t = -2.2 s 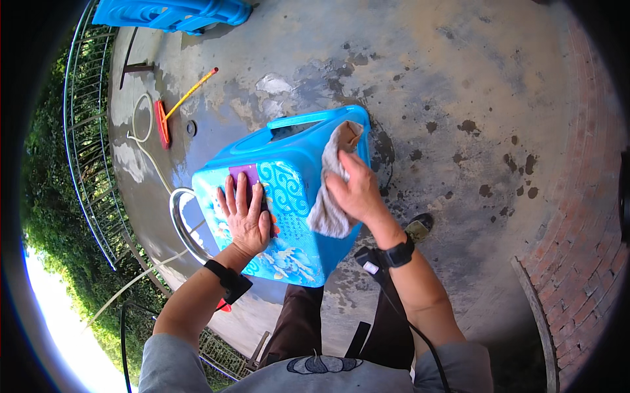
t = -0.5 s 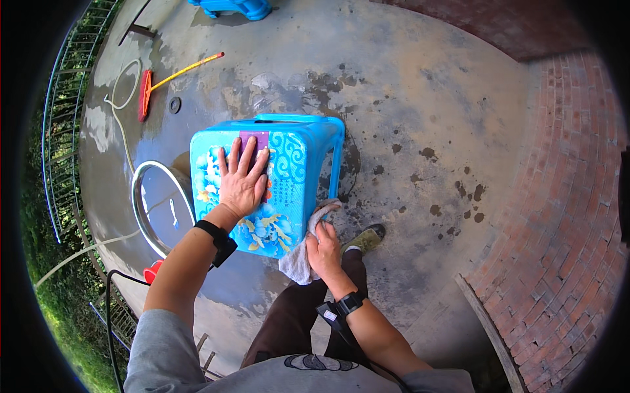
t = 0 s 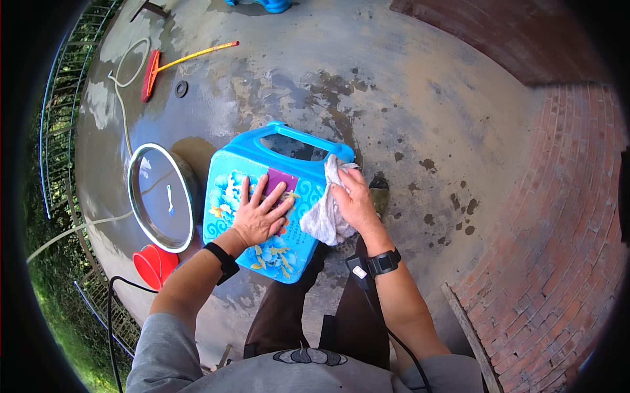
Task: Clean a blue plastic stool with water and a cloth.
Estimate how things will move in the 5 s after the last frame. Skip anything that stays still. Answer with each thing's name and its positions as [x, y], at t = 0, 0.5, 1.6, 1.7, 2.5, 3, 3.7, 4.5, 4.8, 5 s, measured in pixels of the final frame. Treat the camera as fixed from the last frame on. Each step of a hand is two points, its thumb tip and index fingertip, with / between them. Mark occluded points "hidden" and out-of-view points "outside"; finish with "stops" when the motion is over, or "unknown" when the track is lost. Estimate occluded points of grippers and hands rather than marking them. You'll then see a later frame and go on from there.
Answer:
blue plastic stool with floral seat: [273, 201] [274, 203] [278, 212] [278, 211] [275, 211] [281, 214] [288, 201] [293, 169] stops
white cloth: [328, 206] [351, 177] [311, 174] [309, 172] [260, 153] [253, 152] [341, 163] [333, 287] [278, 323] [234, 319]
left hand: [280, 216]/[288, 194] [283, 227]/[291, 210] [288, 233]/[296, 208] [288, 232]/[296, 208] [288, 230]/[296, 208] [288, 226]/[296, 203] [287, 216]/[294, 195] [212, 249]/[204, 244] [223, 307]/[225, 305] [219, 306]/[223, 303]
right hand: [333, 188]/[335, 171] [341, 160]/[341, 156] [315, 178]/[296, 171] [305, 174]/[287, 167] [246, 145]/[236, 136] [231, 143]/[221, 146] [340, 158]/[335, 148] [341, 286]/[336, 263] [276, 318]/[269, 294] [229, 316]/[224, 294]

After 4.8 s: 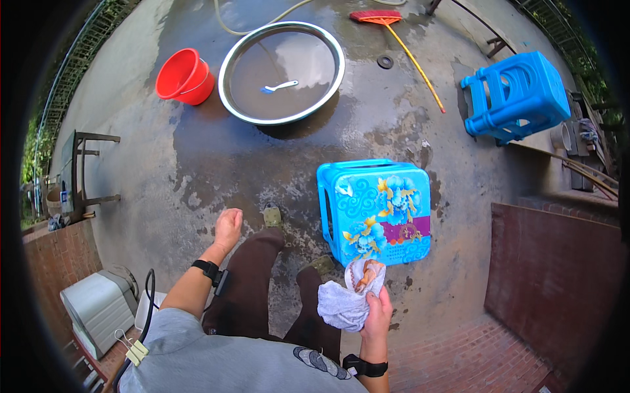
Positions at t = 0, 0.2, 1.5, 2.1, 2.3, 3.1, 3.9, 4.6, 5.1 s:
white cloth: [350, 295] [326, 262] [222, 88] [262, 109] [258, 114] [236, 88] [263, 109] [238, 85] [260, 95]
left hand: [239, 212]/[239, 212] [247, 212]/[249, 212] [206, 91]/[214, 94] [229, 93]/[233, 100] [224, 106]/[230, 113] [238, 93]/[245, 96] [233, 98]/[237, 106] [243, 89]/[249, 89] [241, 86]/[244, 90]
right hand: [367, 292]/[370, 273] [344, 261]/[348, 241] [230, 81]/[237, 82] [273, 107]/[289, 105] [268, 114]/[284, 107] [225, 90]/[230, 91] [261, 109]/[271, 107] [222, 86]/[229, 84] [274, 89]/[282, 93]

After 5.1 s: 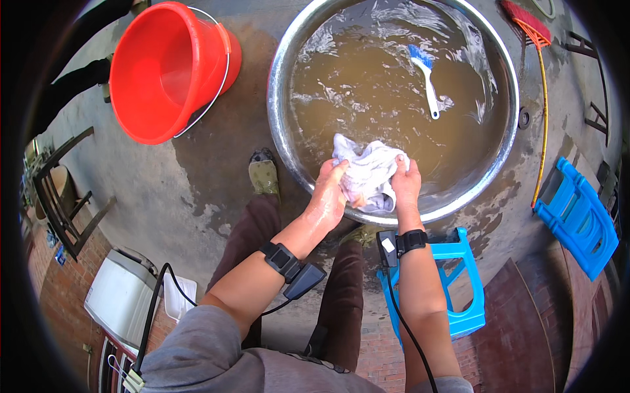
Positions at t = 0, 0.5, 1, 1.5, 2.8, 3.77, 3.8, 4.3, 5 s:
white cloth: [369, 173] [352, 156] [344, 185] [362, 167] [359, 192] [379, 202] [384, 201] [367, 236] [363, 217]
left hand: [339, 162]/[336, 152] [327, 166]/[324, 160] [341, 163]/[352, 158] [340, 156]/[339, 146] [340, 177]/[353, 175] [369, 200]/[376, 188] [355, 190]/[366, 182] [343, 189]/[381, 179] [374, 185]/[364, 178]
right hand: [391, 155]/[398, 156] [380, 160]/[385, 158] [329, 232]/[341, 223] [389, 154]/[389, 153] [394, 236]/[399, 221] [393, 220]/[371, 202] [400, 221]/[373, 199] [396, 257]/[355, 235] [354, 240]/[384, 206]

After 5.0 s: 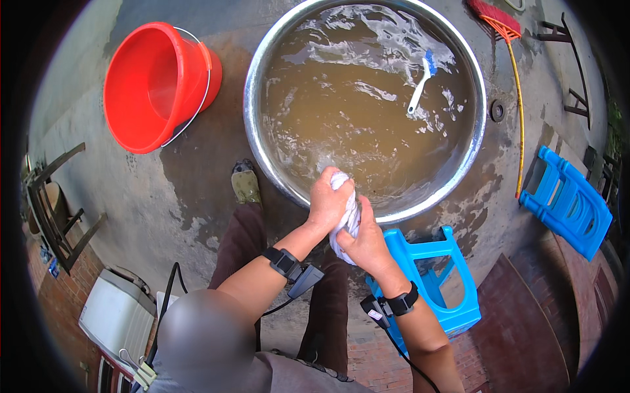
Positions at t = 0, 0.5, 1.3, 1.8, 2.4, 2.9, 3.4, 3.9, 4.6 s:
blue plastic stool with floral seat: [433, 287] [433, 287] [433, 287] [433, 287] [433, 287] [433, 287] [433, 287] [433, 287] [415, 299]
white cloth: [345, 216] [356, 247] [338, 264] [340, 218] [311, 214] [121, 138] [156, 124] hidden hidden
left hand: [350, 181]/[342, 176] [316, 178]/[352, 166] [371, 239]/[366, 231] [351, 204]/[343, 191] [285, 176]/[276, 170] [103, 142]/[111, 141] [101, 178]/[101, 169] [227, 324]/[203, 296] [447, 344]/[445, 324]
right hand: [333, 234]/[362, 202] [405, 282]/[348, 236] [319, 326]/[329, 275] [303, 254]/[341, 230] [277, 246]/[308, 215] [289, 294]/[290, 286] [345, 347]/[341, 341] [411, 366]/[402, 360] [421, 350]/[417, 338]

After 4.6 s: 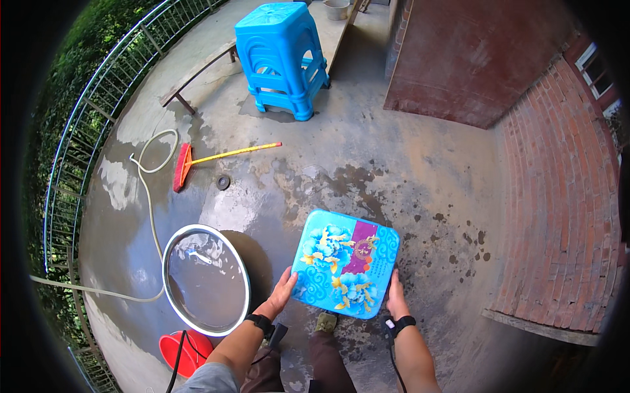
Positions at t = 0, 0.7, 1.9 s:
blue plastic stool with floral seat: [345, 263] [373, 256] outside
right hand: [392, 270]/[379, 272] [450, 281]/[433, 273] outside

